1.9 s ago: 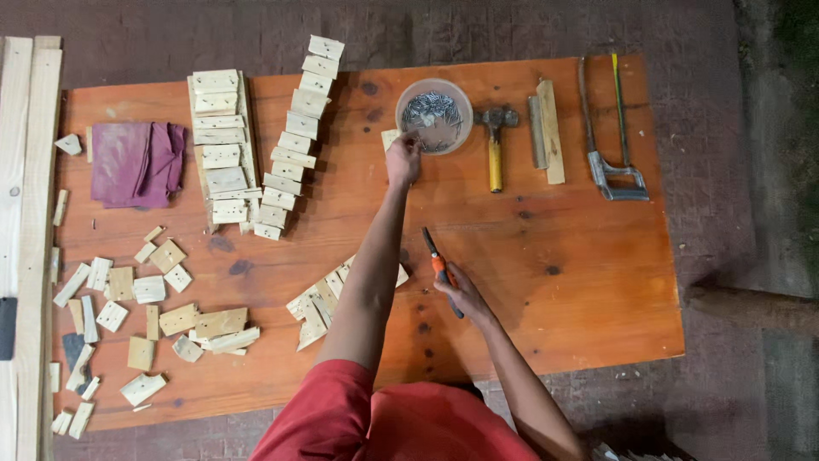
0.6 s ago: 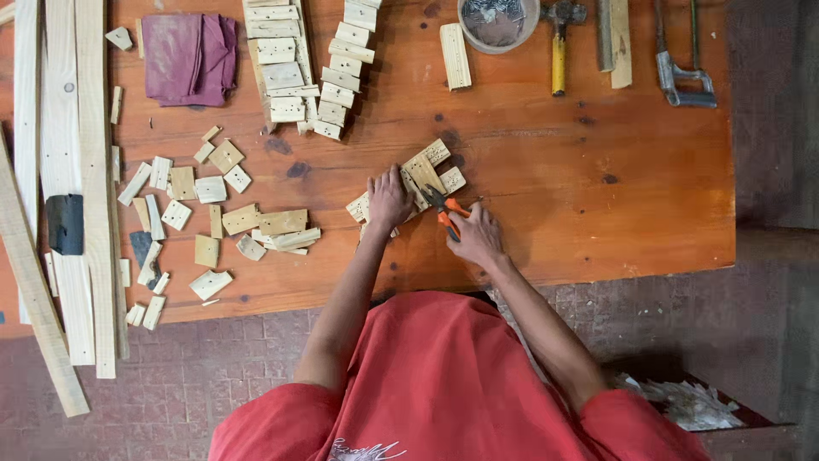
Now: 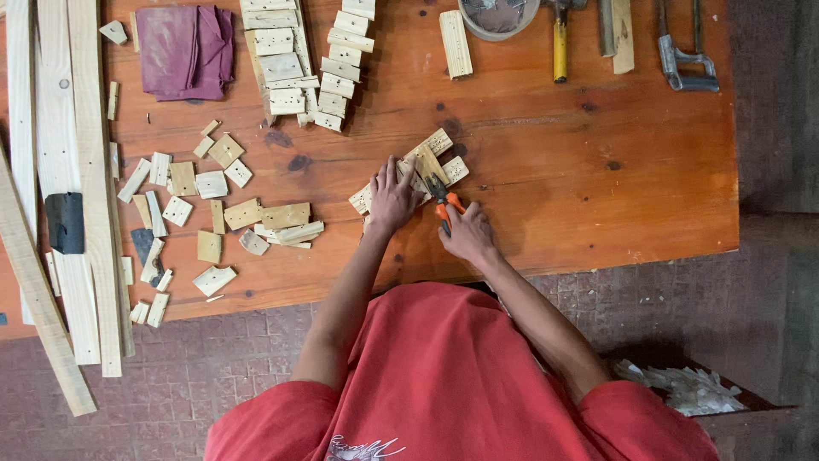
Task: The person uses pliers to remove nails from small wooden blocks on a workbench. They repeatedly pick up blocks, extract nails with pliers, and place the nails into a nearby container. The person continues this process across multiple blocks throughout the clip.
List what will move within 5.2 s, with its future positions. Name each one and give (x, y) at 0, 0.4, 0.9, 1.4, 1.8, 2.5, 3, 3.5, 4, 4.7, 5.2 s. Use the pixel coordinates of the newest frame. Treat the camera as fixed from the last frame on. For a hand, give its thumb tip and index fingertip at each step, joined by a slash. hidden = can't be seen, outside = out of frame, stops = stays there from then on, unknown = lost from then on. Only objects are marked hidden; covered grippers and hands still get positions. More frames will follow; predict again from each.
left hand: (424, 196)/(408, 155) (425, 194)/(423, 166) (422, 194)/(421, 165) (422, 195)/(421, 166) (422, 195)/(421, 168) (421, 193)/(421, 165) (420, 195)/(421, 167) (421, 194)/(421, 165) (429, 191)/(422, 165) (427, 191)/(414, 173) (428, 190)/(414, 173)
right hand: (440, 232)/(448, 210) (438, 231)/(449, 210) (443, 228)/(449, 209) (444, 236)/(451, 212) (441, 232)/(449, 207) (442, 230)/(449, 208) (437, 232)/(447, 210) (448, 219)/(446, 211) (443, 227)/(444, 211) (423, 237)/(447, 216) (430, 241)/(447, 212)

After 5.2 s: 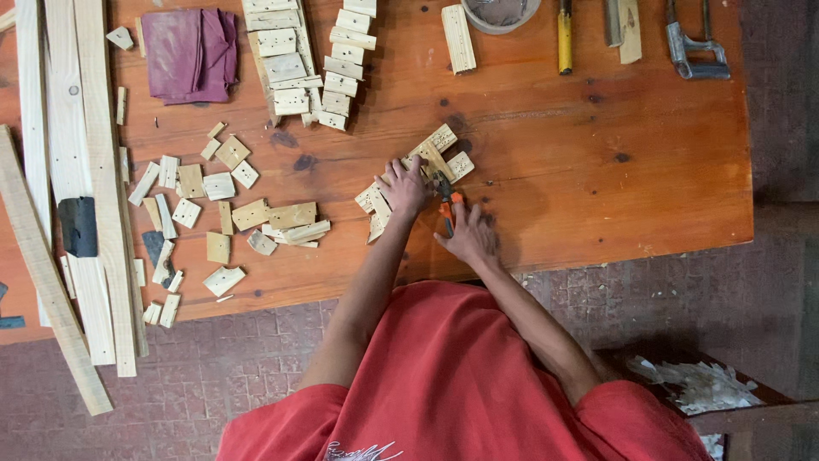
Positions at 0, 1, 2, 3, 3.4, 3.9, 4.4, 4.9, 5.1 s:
orange-handled pliers: (449, 201) (452, 201) (464, 183) (514, 129) (516, 134) (496, 146) (465, 175) (447, 201) (445, 203)
left hand: (434, 186)/(420, 169) (429, 191)/(429, 162) (451, 167)/(450, 164) (470, 104)/(469, 104) (483, 41)/(482, 41) (455, 60)/(455, 59) (399, 148)/(402, 147) (410, 201)/(408, 180) (419, 212)/(417, 179)
right hand: (438, 237)/(454, 207) (449, 232)/(467, 212) (467, 214)/(478, 180) (507, 156)/(503, 140) (511, 157)/(508, 143) (496, 171)/(494, 148) (473, 209)/(470, 190) (446, 240)/(451, 210) (445, 240)/(449, 211)

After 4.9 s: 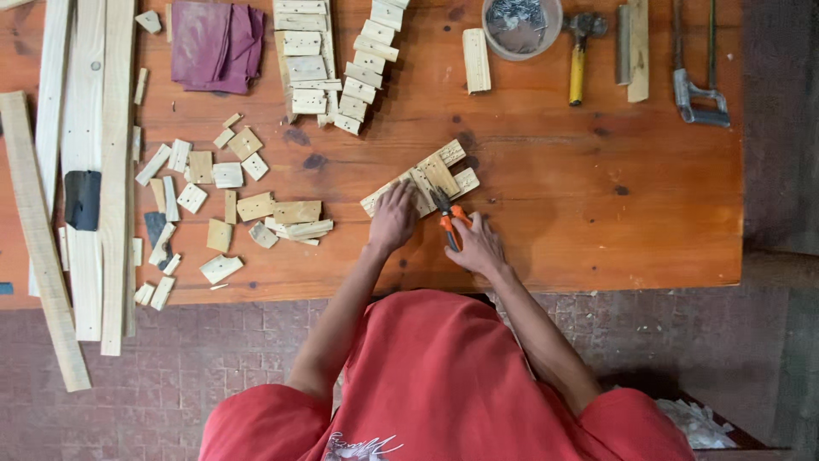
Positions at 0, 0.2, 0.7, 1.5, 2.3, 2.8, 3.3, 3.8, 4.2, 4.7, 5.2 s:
left hand: (413, 210)/(413, 189) (420, 221)/(423, 189) stops
right hand: (444, 252)/(451, 223) (443, 252)/(449, 223) (447, 249)/(449, 228) (438, 252)/(446, 223) (430, 239)/(443, 223) (435, 242)/(444, 226) (431, 238)/(443, 226) (430, 234)/(443, 222) (434, 236)/(444, 223) (441, 244)/(452, 217) (439, 241)/(459, 221)

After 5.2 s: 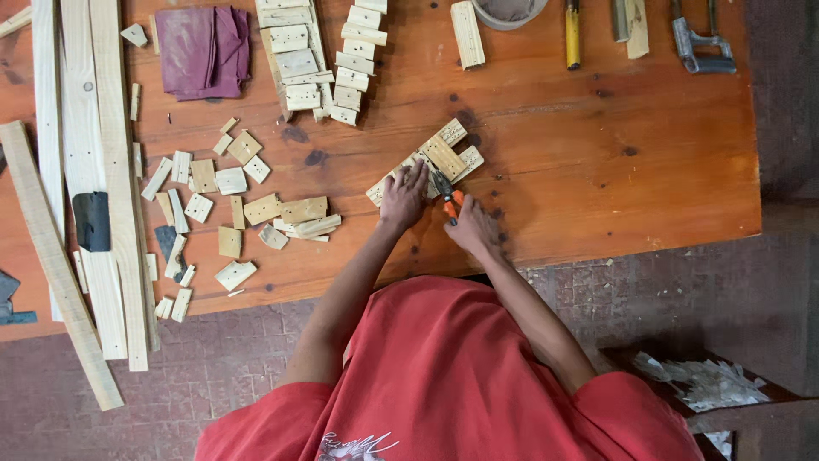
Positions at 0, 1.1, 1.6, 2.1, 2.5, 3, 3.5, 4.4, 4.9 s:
orange-handled pliers: (450, 200) (479, 182) (459, 197) (427, 204) (432, 200) (445, 188) (434, 167) stops
tan rectangular wooden block: (444, 158) (447, 166) (369, 180) (299, 190) stops
left hand: (429, 202)/(426, 165) (433, 152)/(433, 141) (351, 174)/(347, 165) (281, 187)/(276, 178) (291, 185)/(280, 173) (381, 189)/(381, 176) (428, 204)/(423, 178) (434, 207)/(425, 170) (438, 207)/(420, 168)
right hand: (447, 225)/(464, 202) (468, 195)/(470, 178) (450, 209)/(452, 199) (420, 218)/(425, 209) (426, 216)/(439, 211) (435, 213)/(446, 199) (435, 192)/(439, 173) (438, 186)/(444, 154) (436, 188)/(446, 164)

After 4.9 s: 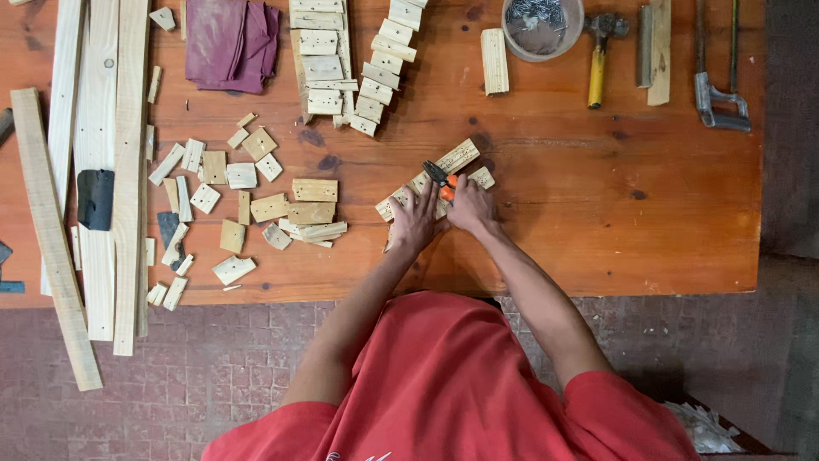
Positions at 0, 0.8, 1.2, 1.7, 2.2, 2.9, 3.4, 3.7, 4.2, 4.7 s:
orange-handled pliers: (447, 184) (441, 171) (461, 168) (454, 191) (479, 175) (529, 155) (526, 166) (512, 173) (478, 210) (462, 221)
left hand: (447, 226)/(434, 185) (442, 230)/(434, 190) (441, 202)/(435, 179) (434, 171)/(434, 167) (448, 149)/(450, 150) (506, 69)/(504, 71) (523, 58)/(522, 50) (490, 103)/(491, 104) (435, 180)/(440, 175) (427, 211)/(435, 190)
right hand: (447, 206)/(460, 184) (442, 190)/(455, 168) (460, 188)/(471, 167) (453, 210)/(456, 180) (474, 189)/(474, 173) (519, 167)/(522, 158) (517, 176)/(518, 163) (506, 184)/(510, 181) (466, 238)/(477, 215) (455, 247)/(462, 226)

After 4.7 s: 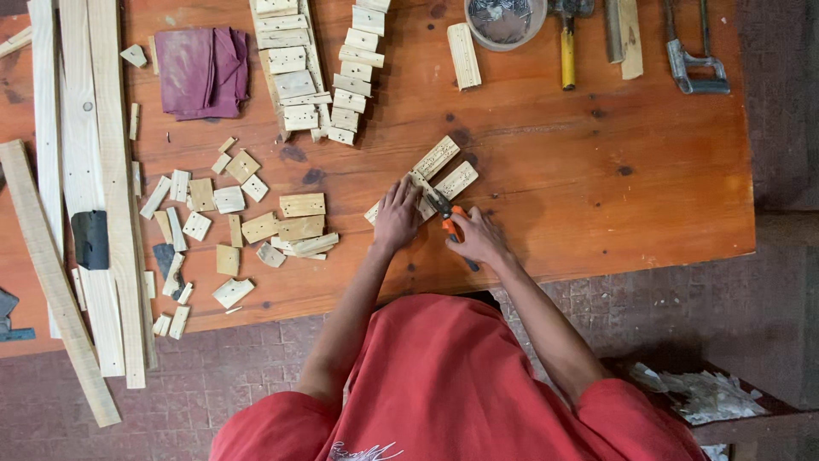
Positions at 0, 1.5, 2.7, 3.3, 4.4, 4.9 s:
orange-handled pliers: (450, 218) (447, 215) (449, 214) (451, 214) (460, 210) (460, 193)
left hand: (415, 212)/(421, 190) (421, 217)/(422, 187) (417, 222)/(423, 185) (418, 224)/(423, 186) (447, 192)/(445, 179) (444, 172)/(444, 173)
right hand: (446, 245)/(451, 222) (443, 245)/(448, 221) (447, 236)/(462, 218) (453, 235)/(464, 214) (459, 232)/(465, 215) (455, 210)/(463, 208)

